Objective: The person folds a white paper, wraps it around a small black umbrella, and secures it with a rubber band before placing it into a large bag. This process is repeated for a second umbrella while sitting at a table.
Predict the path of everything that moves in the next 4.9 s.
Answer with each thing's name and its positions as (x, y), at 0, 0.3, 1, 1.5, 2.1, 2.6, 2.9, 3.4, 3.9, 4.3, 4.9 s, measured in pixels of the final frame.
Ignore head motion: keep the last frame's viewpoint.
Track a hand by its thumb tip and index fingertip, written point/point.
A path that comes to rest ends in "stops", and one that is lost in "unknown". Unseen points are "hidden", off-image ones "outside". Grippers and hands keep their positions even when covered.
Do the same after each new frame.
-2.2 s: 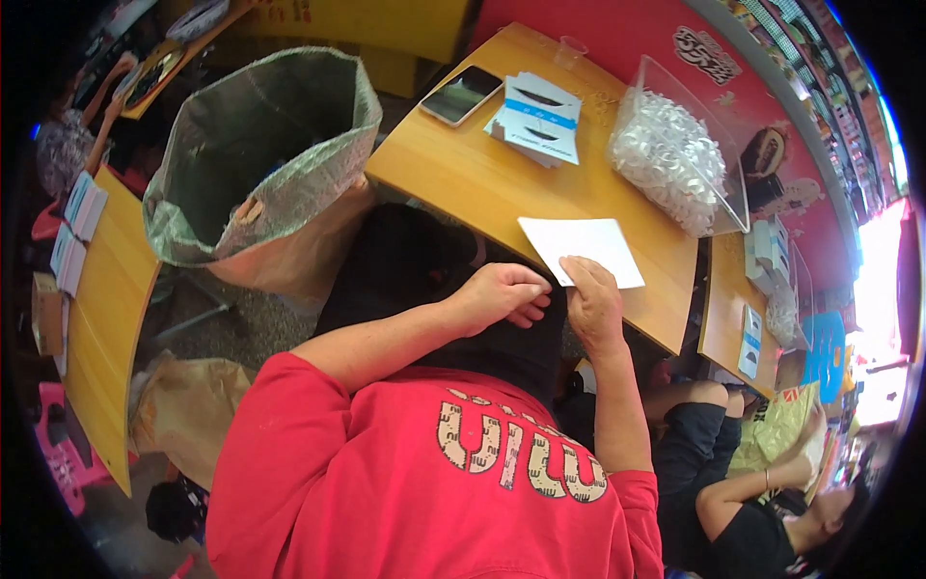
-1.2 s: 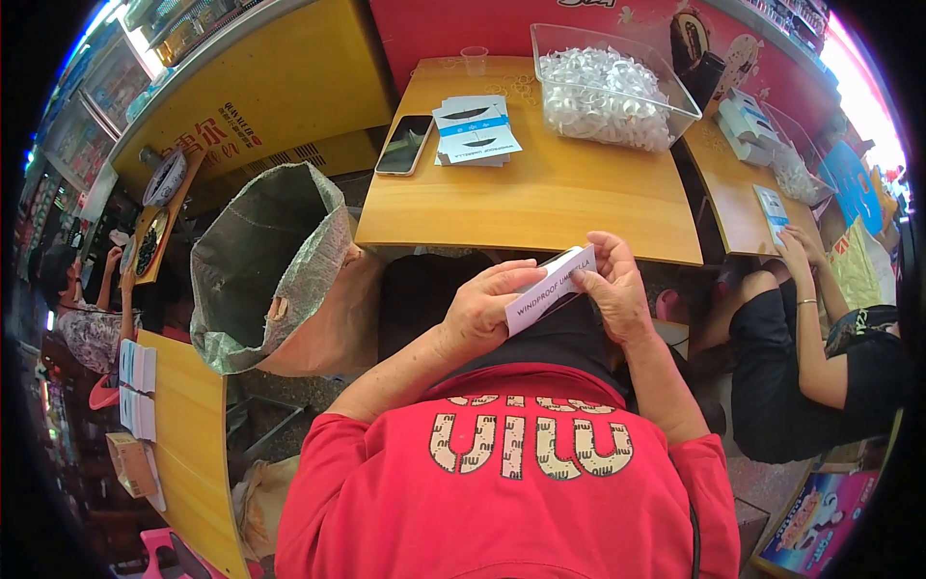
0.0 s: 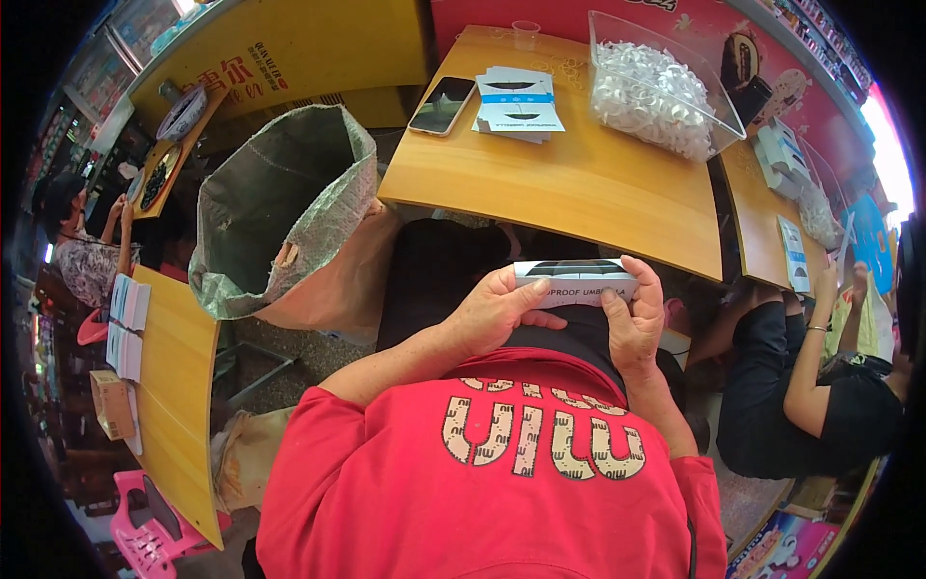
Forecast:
white printed umbrella paper sleeve: (574, 281) (570, 282) (564, 282) (569, 281) (541, 276) (542, 290) (542, 299) (571, 327) (550, 253) (560, 253) (553, 252)
thin white adhesive backing strip: hidden hidden hidden hidden hidden hidden hidden (547, 294) (528, 249) (543, 256) (548, 253)
left hand: (545, 280)/(564, 275) (546, 289)/(561, 275) (541, 287)/(554, 275) (548, 287)/(560, 277) (516, 267)/(529, 259) (512, 272)/(528, 266) (519, 278)/(533, 277) (541, 309)/(554, 307) (520, 249)/(532, 242) (534, 255)/(547, 245) (536, 257)/(546, 247)
right hand: (605, 294)/(620, 261) (603, 294)/(620, 257) (596, 295)/(611, 258) (600, 295)/(616, 259) (606, 299)/(600, 290) (596, 331)/(587, 315) (592, 342)/(589, 334) (562, 271)/(561, 270) (603, 265)/(627, 216) (588, 258)/(616, 215) (625, 235)/(620, 227)

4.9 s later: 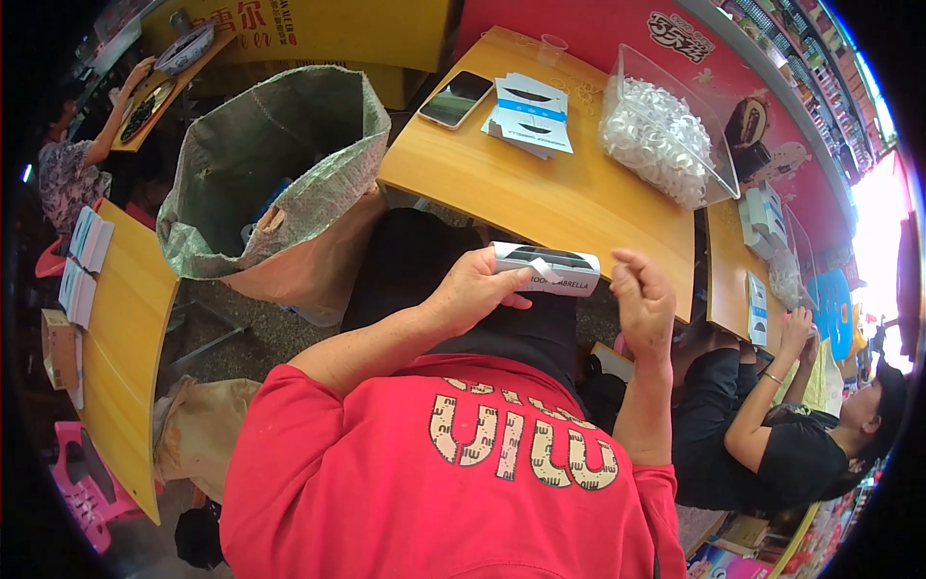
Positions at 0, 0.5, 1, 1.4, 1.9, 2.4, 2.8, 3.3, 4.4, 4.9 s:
white printed umbrella paper sleeve: (547, 269) (545, 274) (542, 221) (561, 219) (555, 250) (241, 176) hidden hidden hidden hidden
white printed umbrella paper sleeve: (531, 111) (531, 111) (531, 111) (531, 111) (531, 111) (531, 111) (531, 111) (557, 68) (572, 224) (570, 223)
thin white adhesive backing strip: (543, 269) (588, 224) (655, 138) hidden hidden hidden hidden hidden hidden hidden
left hand: (531, 271)/(540, 262) (541, 284)/(540, 279) (517, 217)/(531, 218) (532, 210)/(551, 213) (514, 238)/(529, 243) (222, 171)/(216, 172) (510, 146)/(508, 138) (497, 76)/(497, 91) (528, 260)/(534, 268) (531, 267)/(530, 272)
right hand: (621, 267)/(616, 257) (601, 241)/(601, 251) (655, 151)/(668, 141) (620, 213)/(637, 196) (612, 245)/(616, 228) (623, 217)/(618, 205) (613, 225)/(610, 217) (621, 231)/(619, 224) (542, 258)/(542, 255) (540, 261)/(546, 264)

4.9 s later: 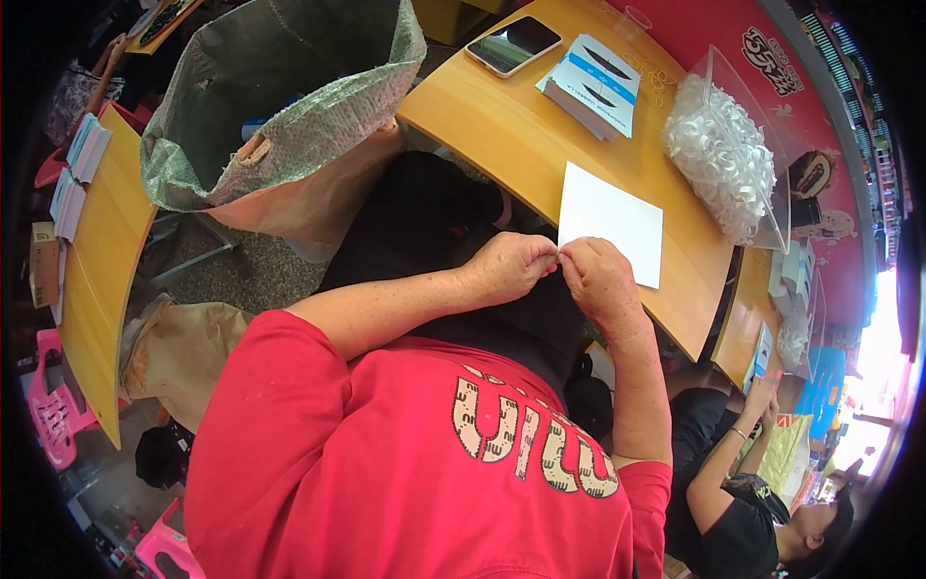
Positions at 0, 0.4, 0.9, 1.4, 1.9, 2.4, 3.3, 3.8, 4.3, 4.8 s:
white printed umbrella paper sleeve: (612, 223) (612, 224) (610, 219) (610, 218) (610, 218) (575, 283) (567, 323) (578, 303) (566, 310) (570, 313)
left hand: (555, 259)/(551, 263) (556, 257)/(552, 264) (556, 263)/(552, 260) (554, 263)/(551, 260) (557, 258)/(555, 261) (524, 207)/(554, 249) (538, 342)/(555, 339) (528, 304)/(533, 275) (536, 284)/(546, 297) (534, 287)/(556, 293)
right hand: (566, 257)/(572, 261) (568, 257)/(573, 259) (566, 259)/(575, 263) (569, 258)/(574, 261) (581, 259)/(584, 257) (598, 340)/(613, 342) (609, 320)/(623, 292) (630, 318)/(639, 300) (612, 327)/(614, 307) (615, 333)/(622, 313)

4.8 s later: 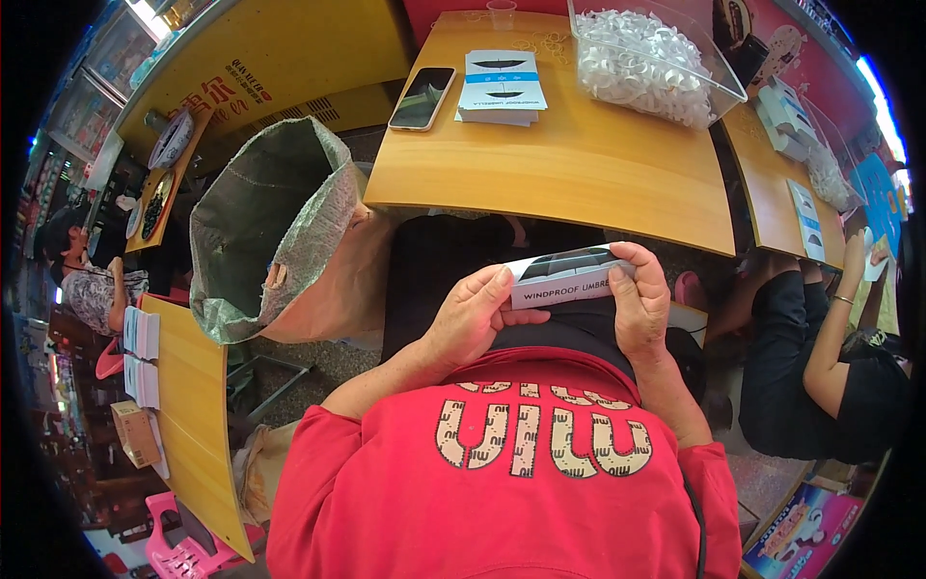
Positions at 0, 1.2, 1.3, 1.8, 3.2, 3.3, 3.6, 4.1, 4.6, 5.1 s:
white printed umbrella paper sleeve: (566, 276) (565, 271) (566, 273) (561, 275) (526, 285) (527, 285) (526, 292) (562, 322) (534, 241) (536, 239)
thin white adhesive backing strip: hidden hidden hidden hidden hidden hidden hidden (529, 286) (520, 238) (531, 245)
left hand: (511, 270)/(539, 266) (533, 273)/(555, 268) (537, 279)/(556, 274) (534, 281)/(551, 270) (492, 264)/(508, 262) (495, 265)/(508, 264) (496, 268)/(508, 267) (527, 294)/(539, 293) (500, 236)/(513, 230) (502, 244)/(517, 233)
right hand: (614, 271)/(610, 251) (614, 264)/(612, 250) (616, 266)/(613, 251) (608, 270)/(607, 253) (591, 314)/(579, 301) (589, 318)/(578, 306) (590, 318)/(588, 320) (537, 262)/(533, 259) (588, 252)/(599, 234) (594, 236)/(610, 211)

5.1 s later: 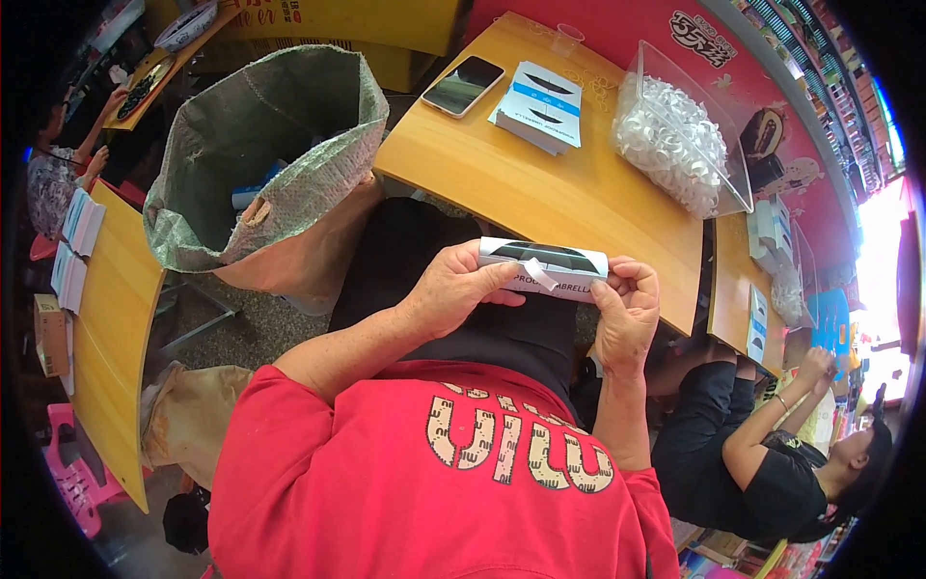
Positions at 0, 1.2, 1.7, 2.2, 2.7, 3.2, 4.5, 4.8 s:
white printed umbrella paper sleeve: (544, 269) (553, 272) (550, 182) (555, 195) (557, 230) (296, 107) hidden hidden
white printed umbrella paper sleeve: (544, 100) (544, 100) (544, 100) (544, 100) (544, 100) (544, 100) (538, 99) (533, 70)
thin white adhesive backing strip: (538, 274) (572, 236) hidden hidden hidden hidden hidden hidden
left hand: (513, 264)/(526, 257) (547, 276)/(542, 270) (522, 177)/(539, 180) (517, 189)/(535, 186) (500, 222)/(514, 226) (222, 145)/(246, 150) (519, 128)/(515, 130) (510, 78)/(511, 79)
right hand: (596, 285)/(618, 268) (607, 218)/(606, 219) (610, 167)/(637, 128) (612, 199)/(610, 185) (624, 217)/(634, 200) (640, 207)/(628, 197) (609, 246)/(602, 239) (608, 250)/(600, 244)

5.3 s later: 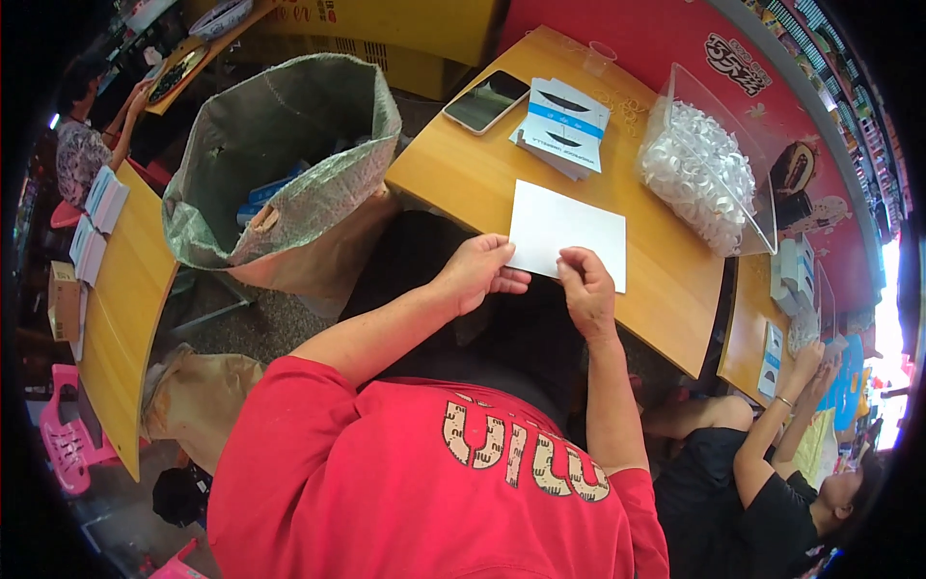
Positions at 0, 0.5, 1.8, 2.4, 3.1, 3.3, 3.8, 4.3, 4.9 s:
white printed umbrella paper sleeve: (567, 236) (565, 238) (565, 236) (559, 233) (564, 231) (569, 241) (544, 290) (553, 353) (545, 354)
left hand: (513, 244)/(519, 250) (512, 275)/(515, 280) (523, 280)/(529, 286) (521, 285)/(524, 291) (523, 280)/(528, 284) (520, 279)/(526, 284) (491, 251)/(519, 277) (518, 355)/(544, 336) (504, 364)/(518, 362)
right hand: (563, 262)/(563, 253) (565, 269)/(564, 261) (535, 285)/(536, 281) (532, 285)/(535, 285) (549, 278)/(550, 279) (552, 278)/(551, 270) (574, 342)/(576, 339) (587, 344)/(608, 317) (571, 341)/(585, 304)

